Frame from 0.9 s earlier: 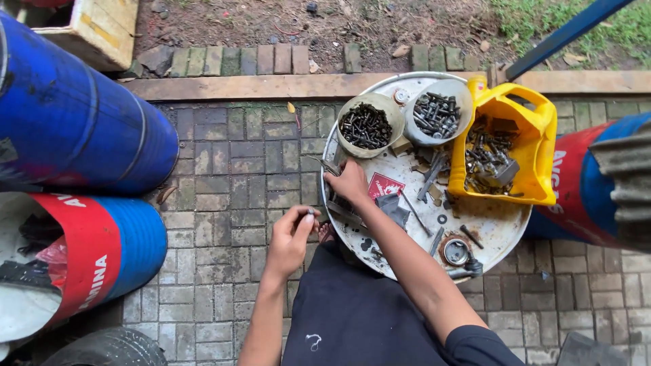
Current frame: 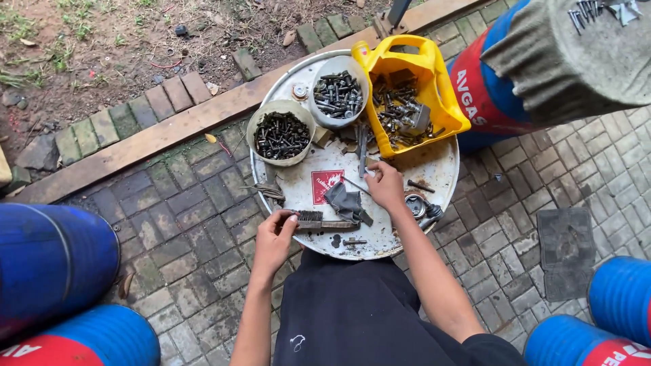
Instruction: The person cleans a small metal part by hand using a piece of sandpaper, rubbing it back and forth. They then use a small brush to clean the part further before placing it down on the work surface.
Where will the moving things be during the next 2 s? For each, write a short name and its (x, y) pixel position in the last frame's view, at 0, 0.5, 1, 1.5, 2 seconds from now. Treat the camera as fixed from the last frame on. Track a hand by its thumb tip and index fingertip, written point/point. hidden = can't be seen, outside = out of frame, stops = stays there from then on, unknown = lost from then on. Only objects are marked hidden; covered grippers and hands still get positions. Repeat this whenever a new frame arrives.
small metal bolt: (294, 217) (320, 191) hidden hidden hidden
gray piece of sandpaper: (345, 201) (356, 184) (406, 166) (459, 207) (578, 291)
left hand: (294, 216)/(300, 214) (317, 194)/(327, 191) (343, 175)/(350, 189) (348, 193)/(346, 207) (351, 203)/(357, 201)
right hand: (364, 179)/(365, 171) (351, 184)/(352, 187) (346, 168)/(343, 166) (347, 178)/(347, 185) (358, 197)/(352, 183)

